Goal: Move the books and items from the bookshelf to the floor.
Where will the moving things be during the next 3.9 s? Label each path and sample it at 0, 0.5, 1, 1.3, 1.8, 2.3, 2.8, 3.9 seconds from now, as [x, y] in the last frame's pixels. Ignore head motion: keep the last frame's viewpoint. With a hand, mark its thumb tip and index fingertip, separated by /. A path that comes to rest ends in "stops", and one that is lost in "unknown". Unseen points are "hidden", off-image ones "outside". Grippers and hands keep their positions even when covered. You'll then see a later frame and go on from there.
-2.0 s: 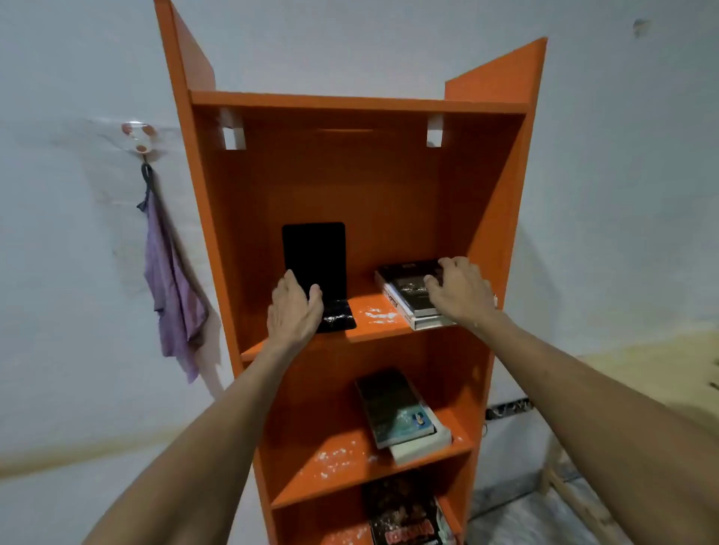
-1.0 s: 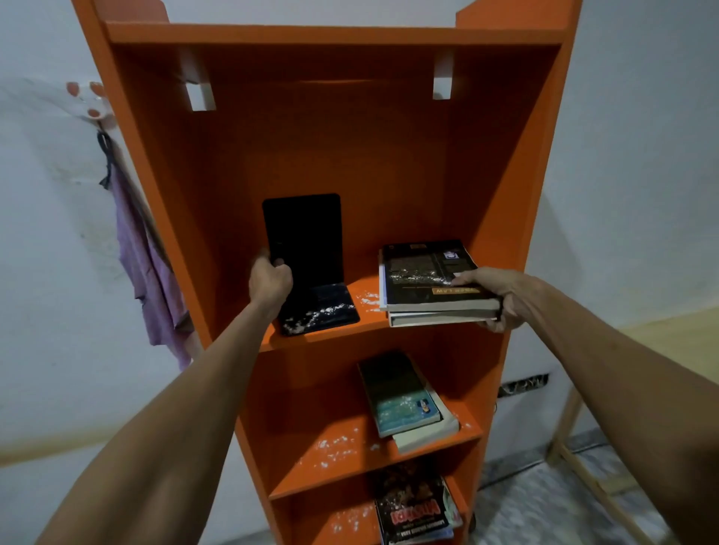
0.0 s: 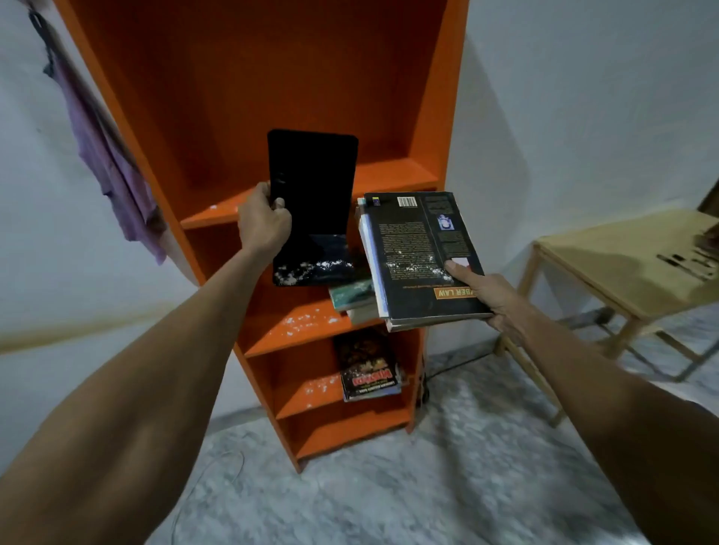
black metal bookend: [312, 208] [399, 385] [411, 481] [410, 500] [411, 516] stops
book stack with black cover: [422, 258] [486, 418] [462, 510] [455, 518] [454, 531] [430, 531] stops
left hand: [277, 200]/[283, 201] [365, 381]/[369, 377] [388, 473]/[394, 469] [389, 494]/[394, 488] [390, 509]/[397, 497] [400, 488]/[389, 476] [392, 399]/[384, 392] [342, 285]/[343, 295]
right hand: [441, 269]/[444, 279] [500, 431]/[507, 435] [470, 518]/[478, 531] [461, 529]/[469, 539] outside [469, 518]/[477, 524] [456, 402]/[456, 412] [372, 286]/[390, 291]

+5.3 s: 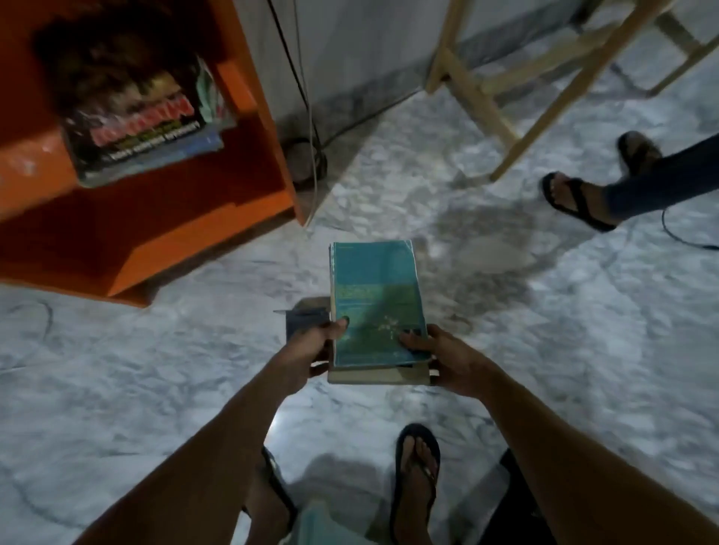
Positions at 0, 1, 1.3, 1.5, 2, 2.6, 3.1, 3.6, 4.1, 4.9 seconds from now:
book stack with teal cover: [377, 308] [365, 327] [355, 334] [355, 334] [355, 334] [355, 334] [355, 334] hidden hidden hidden
stack of Misteri magazines: [133, 96] [133, 96] [133, 96] [133, 96] [121, 85] [142, 148] [322, 269] [376, 312] [370, 317] [345, 334]
left hand: [348, 323]/[348, 333] [344, 340]/[345, 339] [314, 299]/[316, 300] [208, 233]/[216, 232] [63, 159]/[72, 182] [91, 218]/[98, 207] [278, 334]/[275, 311] [343, 355]/[346, 339] [335, 360]/[341, 347] [200, 291]/[197, 281]
right hand: [398, 336]/[402, 335] [386, 360]/[385, 350] [370, 306]/[372, 307] [328, 229]/[329, 240] [179, 90]/[198, 104] [206, 211]/[218, 195] [377, 340]/[377, 327] [402, 362]/[404, 352] [392, 366]/[397, 359] [331, 270]/[338, 268]

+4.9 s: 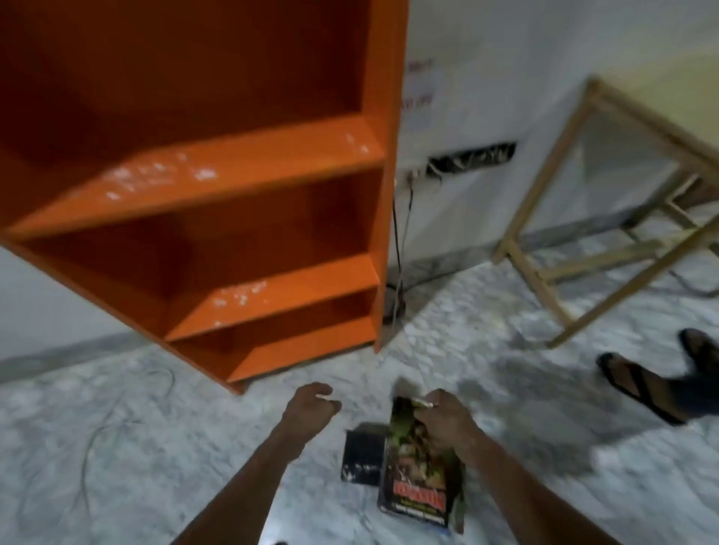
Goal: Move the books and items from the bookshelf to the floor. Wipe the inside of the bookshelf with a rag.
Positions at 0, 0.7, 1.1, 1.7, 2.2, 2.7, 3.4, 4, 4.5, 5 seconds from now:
right hand: [419, 413]/[423, 413] outside unknown

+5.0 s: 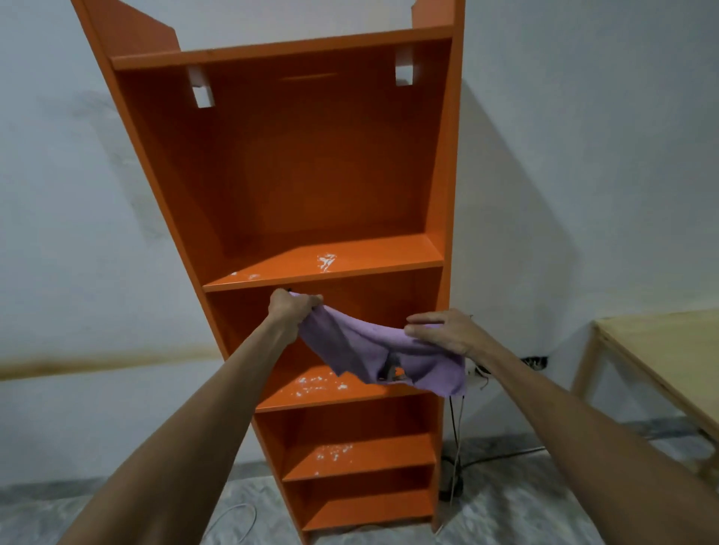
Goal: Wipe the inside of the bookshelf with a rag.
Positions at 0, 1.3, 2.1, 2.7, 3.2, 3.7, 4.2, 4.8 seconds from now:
purple rag: [380, 351] [390, 302] [377, 228] [325, 258] [348, 253] [343, 283] [338, 250] [251, 271]
left hand: [322, 298]/[312, 303] [383, 298]/[380, 301] [304, 293]/[294, 261] [303, 300]/[295, 261] [301, 304]/[293, 262] [280, 300]/[283, 262] [217, 298]/[194, 278] [218, 303]/[209, 285]
right hand: [403, 328]/[405, 324] [422, 307]/[407, 300] [370, 242]/[375, 218] [320, 257]/[312, 254] [344, 256]/[331, 241] [339, 278]/[319, 276] [312, 255]/[320, 246] [217, 268]/[224, 272]

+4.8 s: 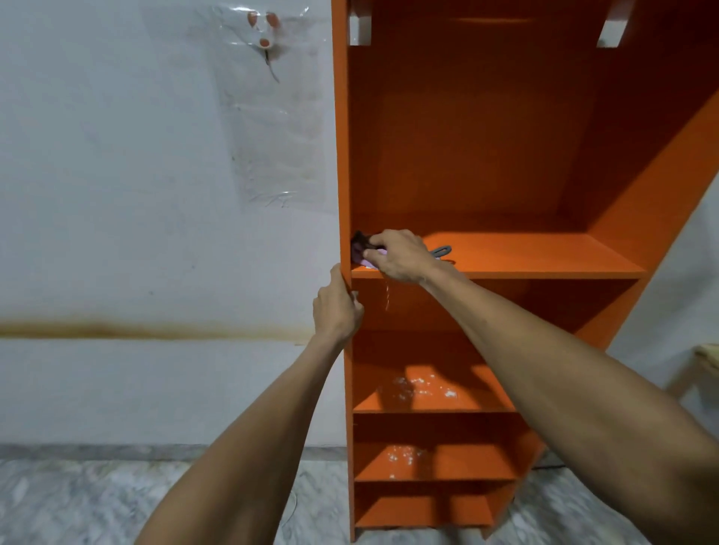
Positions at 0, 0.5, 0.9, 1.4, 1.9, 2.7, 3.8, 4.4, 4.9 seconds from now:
purple rag: [370, 253] [373, 256] [393, 272] [413, 276] [537, 276] [535, 323] [409, 386] [376, 397] [366, 404]
left hand: [355, 291]/[342, 267] [354, 292]/[344, 268] [358, 288]/[345, 266] [365, 304]/[369, 248] [460, 295]/[466, 253] [482, 311]/[501, 260] [354, 402]/[348, 399] [352, 407]/[347, 399] [359, 408]/[350, 402]
right hand: [365, 250]/[367, 255] [385, 273]/[366, 263] [401, 278]/[398, 275] [425, 286]/[415, 279] [565, 293]/[546, 272] [548, 340]/[533, 313] [413, 401]/[401, 386] [378, 408]/[370, 393] [370, 410]/[368, 409]

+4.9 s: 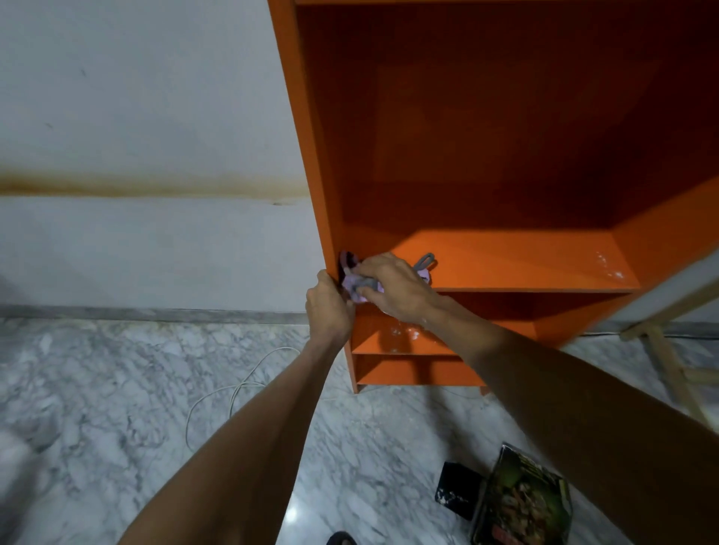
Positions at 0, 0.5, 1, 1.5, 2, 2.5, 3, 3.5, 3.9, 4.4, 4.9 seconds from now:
purple rag: [358, 281] [349, 279] [458, 278] [583, 274] [602, 257] [593, 298] [607, 308] [602, 316] [528, 301] [415, 323] [450, 344]
left hand: [348, 285]/[338, 277] [340, 295]/[333, 285] [434, 318]/[424, 282] [518, 318]/[514, 264] [515, 327]/[513, 264] [511, 322]/[514, 264] [509, 322]/[514, 264] [506, 322]/[514, 263] [487, 328]/[504, 273] [376, 329]/[382, 280] [378, 341]/[360, 323]
right hand: [364, 289]/[362, 287] [363, 308]/[355, 283] [487, 310]/[466, 278] [605, 284]/[592, 264] [598, 280]/[595, 258] [609, 282]/[602, 263] [642, 278]/[654, 286] [636, 296]/[641, 305] [553, 283]/[569, 301] [427, 293]/[444, 309] [452, 314]/[460, 317]

